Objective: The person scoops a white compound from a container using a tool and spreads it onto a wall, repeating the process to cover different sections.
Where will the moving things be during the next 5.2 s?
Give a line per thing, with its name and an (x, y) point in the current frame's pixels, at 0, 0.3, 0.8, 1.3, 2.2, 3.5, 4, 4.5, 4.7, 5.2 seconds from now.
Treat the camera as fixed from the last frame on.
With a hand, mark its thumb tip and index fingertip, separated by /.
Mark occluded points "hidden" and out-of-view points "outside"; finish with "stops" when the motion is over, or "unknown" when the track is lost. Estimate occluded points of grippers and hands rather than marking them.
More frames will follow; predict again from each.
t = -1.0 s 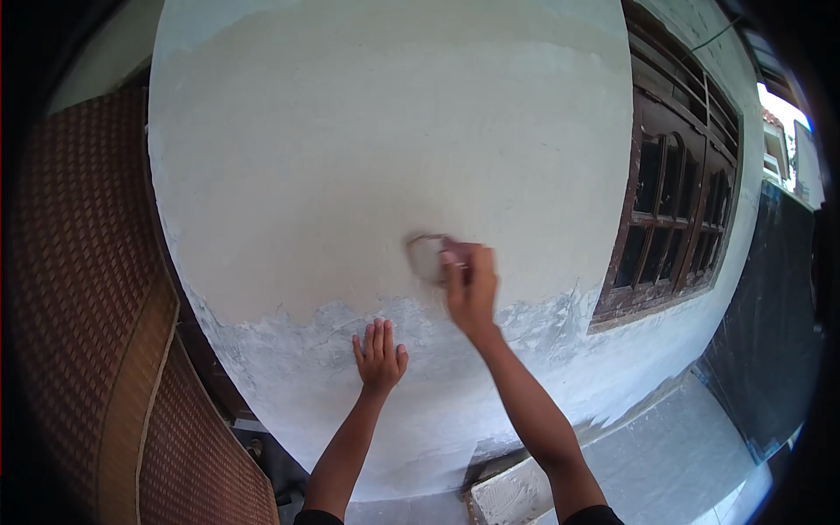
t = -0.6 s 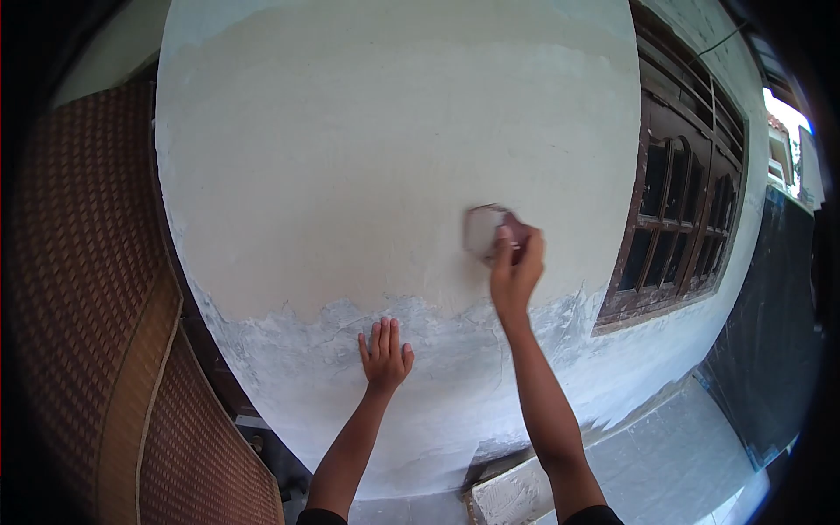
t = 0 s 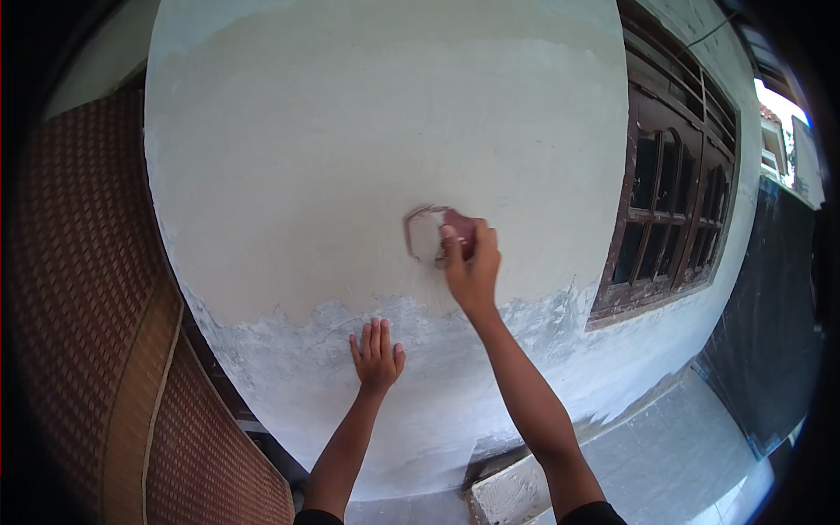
reddish-brown plastic putty scraper: (437, 235) (522, 231) (502, 239) (416, 252) (408, 254) (545, 295) (552, 396) (556, 469) (551, 483) (534, 476)
right hand: (458, 229)/(468, 223) (523, 226)/(530, 227) (517, 235)/(522, 236) (434, 250)/(432, 240) (427, 248)/(441, 245) (557, 292)/(556, 291) (563, 391)/(560, 388) (562, 464)/(563, 464) (554, 478)/(558, 477) (536, 475)/(538, 472)

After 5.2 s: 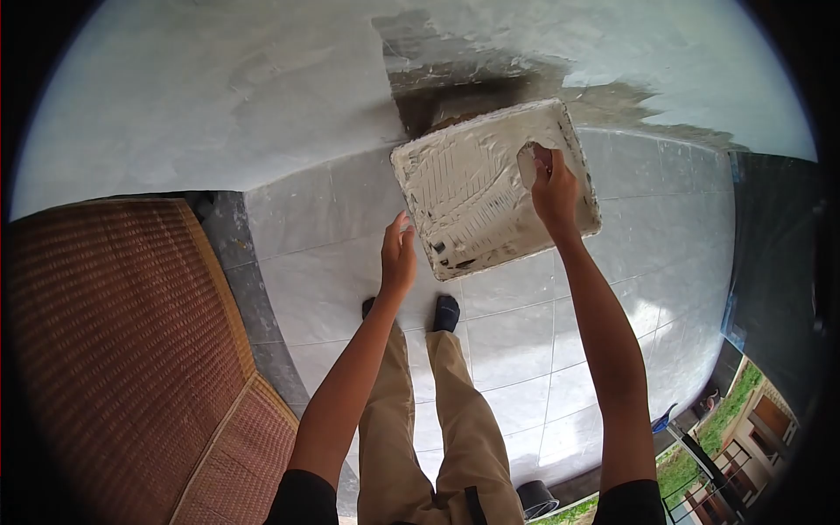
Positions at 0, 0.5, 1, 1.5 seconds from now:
reddish-brown plastic putty scraper: (534, 164) (512, 158) (463, 207) (438, 233)
right hand: (539, 163)/(546, 158) (518, 160)/(518, 153) (466, 216)/(462, 209) (444, 228)/(448, 220)

